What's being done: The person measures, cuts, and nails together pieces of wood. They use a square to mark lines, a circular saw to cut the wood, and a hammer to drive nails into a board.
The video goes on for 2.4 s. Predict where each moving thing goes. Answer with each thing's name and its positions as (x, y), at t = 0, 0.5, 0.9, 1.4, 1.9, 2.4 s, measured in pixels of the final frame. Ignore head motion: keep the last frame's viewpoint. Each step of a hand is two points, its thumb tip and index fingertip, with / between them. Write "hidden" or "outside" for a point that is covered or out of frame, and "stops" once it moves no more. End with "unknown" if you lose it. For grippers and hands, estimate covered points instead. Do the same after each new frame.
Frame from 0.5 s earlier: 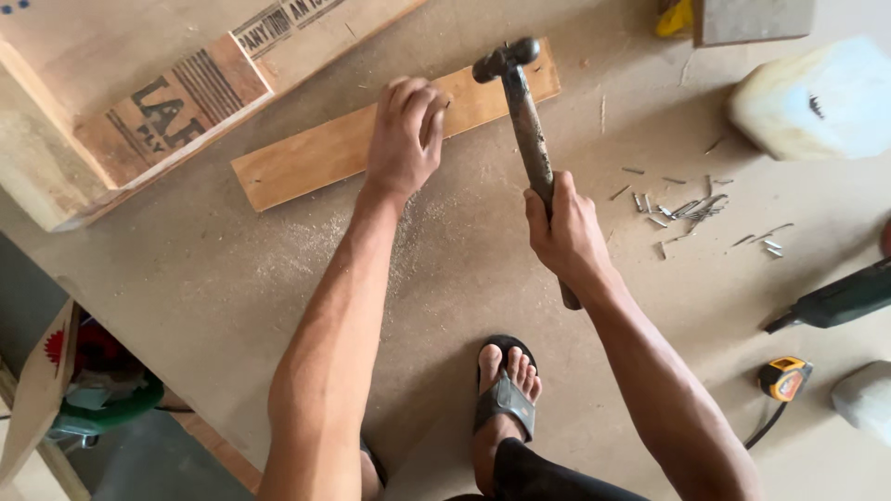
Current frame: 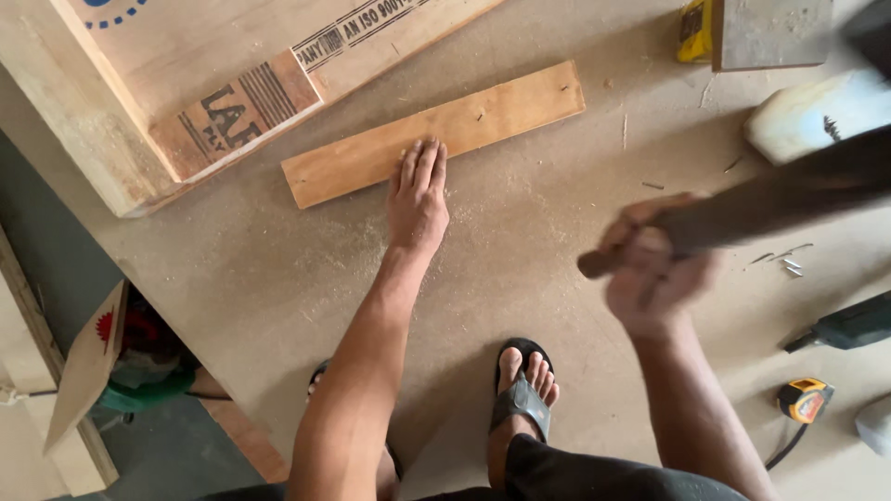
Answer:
ball-peen hammer with wooden handle: (773, 199) (602, 162) (576, 141) (611, 163) (607, 151) (613, 158)
left hand: (431, 184)/(439, 149) (419, 180)/(430, 144) (405, 175)/(402, 139) (524, 159)/(533, 112) (663, 223)/(661, 217) (489, 148)/(489, 133)
right hand: (653, 226)/(642, 218) (526, 203)/(543, 197) (569, 185)/(587, 177) (583, 192)/(583, 188) (580, 176)/(586, 176) (579, 187)/(586, 183)

